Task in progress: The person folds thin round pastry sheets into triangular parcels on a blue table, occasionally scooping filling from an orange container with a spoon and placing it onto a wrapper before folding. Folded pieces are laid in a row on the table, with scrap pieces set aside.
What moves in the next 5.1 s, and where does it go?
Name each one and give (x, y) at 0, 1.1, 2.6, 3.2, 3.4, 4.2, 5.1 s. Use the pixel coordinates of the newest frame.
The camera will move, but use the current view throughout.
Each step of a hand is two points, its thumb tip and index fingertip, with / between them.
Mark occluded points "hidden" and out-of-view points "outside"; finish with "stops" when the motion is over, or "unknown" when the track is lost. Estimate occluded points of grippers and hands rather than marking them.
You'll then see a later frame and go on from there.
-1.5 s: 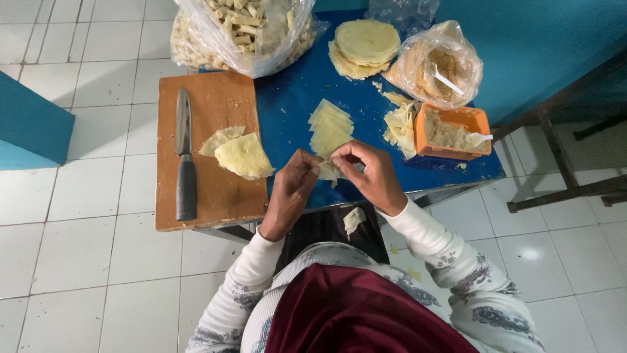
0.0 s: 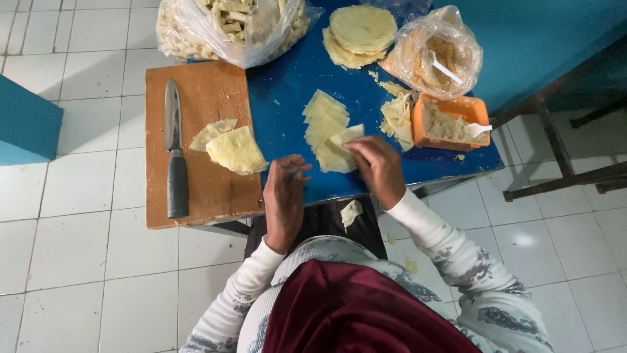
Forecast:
thin pastry wedge: (347, 138) (340, 160) hidden hidden hidden hidden hidden
thin pastry wedge: hidden hidden (336, 177) (359, 136) (343, 165) hidden hidden
thin pastry wedge wrapper: hidden hidden hidden (207, 150) (216, 158) (341, 173) (346, 187)
left hand: (299, 172)/(303, 161) (223, 181)/(217, 176) (228, 135)/(218, 135) (220, 138)/(214, 143) (228, 145)/(222, 146) (340, 190)/(335, 189) (338, 195)/(329, 195)
right hand: (353, 152)/(348, 145) (232, 159)/(234, 146) (346, 183)/(342, 178) (370, 138)/(365, 137) (358, 151)/(352, 149) (360, 175)/(354, 174) (363, 173)/(352, 169)

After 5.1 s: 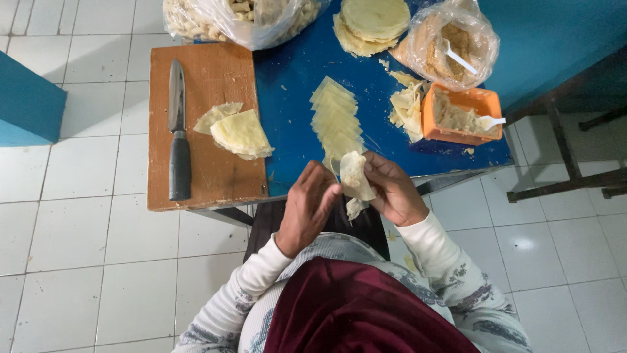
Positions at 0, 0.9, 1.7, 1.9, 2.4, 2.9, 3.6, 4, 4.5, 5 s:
thin pastry wedge wrapper: (351, 178) (293, 171) (336, 148) (340, 155) (343, 165) (348, 168) stops
thin pastry wedge wrapper: (356, 171) (338, 166) (342, 170) (342, 170) hidden hidden hidden hidden hidden hidden
left hand: (342, 186)/(333, 185) (285, 169)/(279, 145) (325, 151)/(316, 115) (328, 153)/(333, 128) (327, 193)/(338, 171) (335, 193)/(340, 171) (334, 194)/(340, 171) (334, 193)/(340, 171) (334, 190)/(334, 165) (340, 193)/(334, 163)
right hand: (368, 165)/(357, 161) (353, 176)/(345, 167) (348, 142)/(345, 134) (358, 151)/(351, 146) (357, 178)/(351, 171) (453, 155)/(460, 116) (424, 145)/(440, 120) (421, 143)/(438, 118) (368, 164)/(351, 147) (375, 160)/(352, 143)

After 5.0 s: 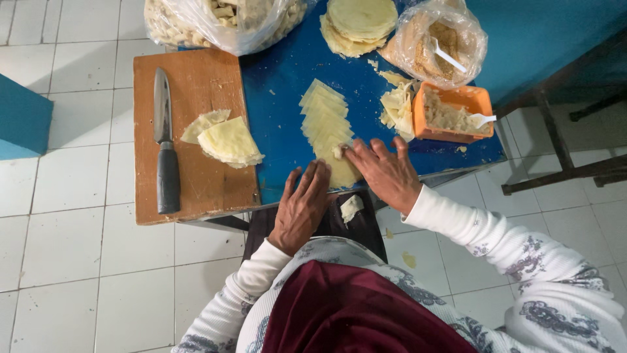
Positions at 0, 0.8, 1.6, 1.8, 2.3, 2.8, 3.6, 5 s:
left hand: (334, 195)/(327, 165) (343, 199)/(328, 171) (334, 173)/(319, 136) (332, 173)/(318, 139) (328, 160)/(318, 139) (335, 157)/(319, 138) (333, 155)/(317, 137) (335, 139)/(314, 108)
right hand: (369, 160)/(345, 144) (364, 158)/(332, 139) (354, 145)/(330, 127) (360, 136)/(341, 116) (353, 142)/(324, 120) (357, 122)/(332, 100) (353, 119)/(313, 108) (338, 86)/(298, 73)

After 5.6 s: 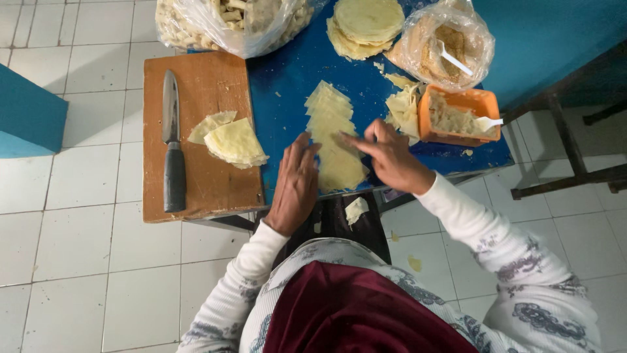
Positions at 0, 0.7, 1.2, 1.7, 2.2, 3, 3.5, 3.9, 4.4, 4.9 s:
white plastic spoon: (456, 62) (456, 62) (456, 62) (465, 55) (464, 68) (464, 66) (465, 65) (365, 165) (354, 173) (431, 108)
left hand: (312, 166)/(316, 145) (340, 196)/(334, 170) (344, 194)/(334, 171) (329, 186)/(319, 175) (325, 183)/(317, 174) (323, 181)/(323, 174) (323, 182)/(319, 166) (323, 182)/(316, 165) (330, 182)/(323, 163) (332, 195)/(329, 170)
right hand: (376, 152)/(333, 131) (379, 157)/(342, 149) (426, 109)/(405, 101) (480, 65)/(480, 61) (477, 70)/(473, 63) (475, 66)/(474, 60) (483, 70)/(481, 63) (385, 168)/(382, 162) (385, 183)/(378, 177) (448, 119)/(454, 111)

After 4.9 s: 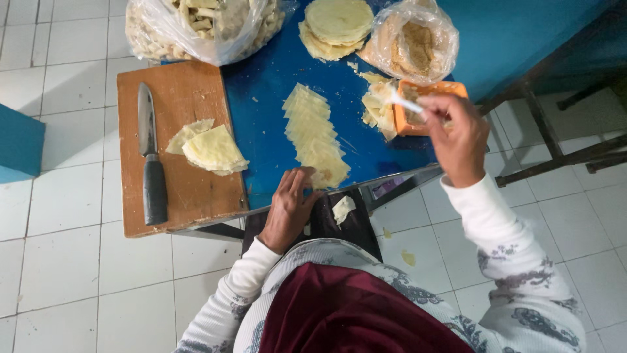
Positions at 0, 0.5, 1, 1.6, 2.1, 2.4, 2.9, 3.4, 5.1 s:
white plastic spoon: (407, 103) (414, 61) (414, 70) (414, 70) (414, 70) (414, 70) (414, 70) (414, 70) hidden
left hand: (319, 196)/(313, 172) (314, 187)/(312, 172) (319, 193)/(317, 176) (323, 197)/(321, 183) (317, 174)/(316, 172) (319, 176)/(319, 172) (316, 167)/(315, 166) (317, 170)/(316, 164) (335, 199)/(332, 171)
right hand: (425, 113)/(429, 104) (414, 88)/(406, 79) (356, 186)/(349, 174) (337, 177)/(333, 172) (334, 176)/(329, 169) (329, 176)/(329, 171) (327, 169)/(327, 162) (337, 174)/(328, 161) outside

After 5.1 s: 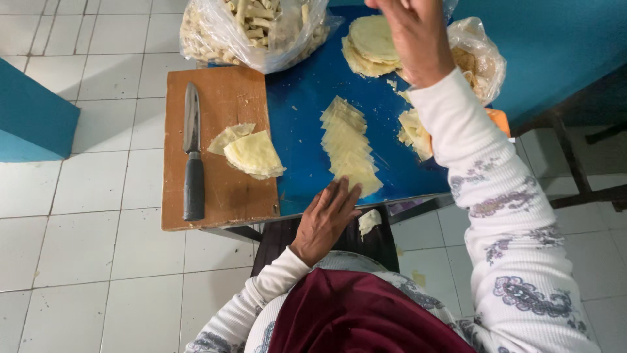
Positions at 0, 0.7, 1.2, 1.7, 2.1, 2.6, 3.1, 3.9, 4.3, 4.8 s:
white plastic spoon: hidden (454, 94) (476, 95) (478, 93) (434, 115) (373, 180) (376, 183) (456, 81) (458, 90) (458, 90)
left hand: (358, 212)/(358, 184) (336, 194)/(328, 182) (333, 191)/(325, 187) (332, 191)/(325, 189) (330, 189)/(326, 190) (335, 191)/(328, 187) (342, 192)/(335, 182) (343, 202)/(347, 185) (338, 204)/(347, 185) (338, 203)/(347, 183)
right hand: outside (434, 106)/(447, 94) (492, 108)/(487, 98) (497, 105)/(490, 93) (461, 129)/(450, 117) (396, 185)/(387, 177) (415, 191)/(400, 182) (447, 113)/(443, 101) (378, 189)/(375, 177) (376, 184)/(372, 170)

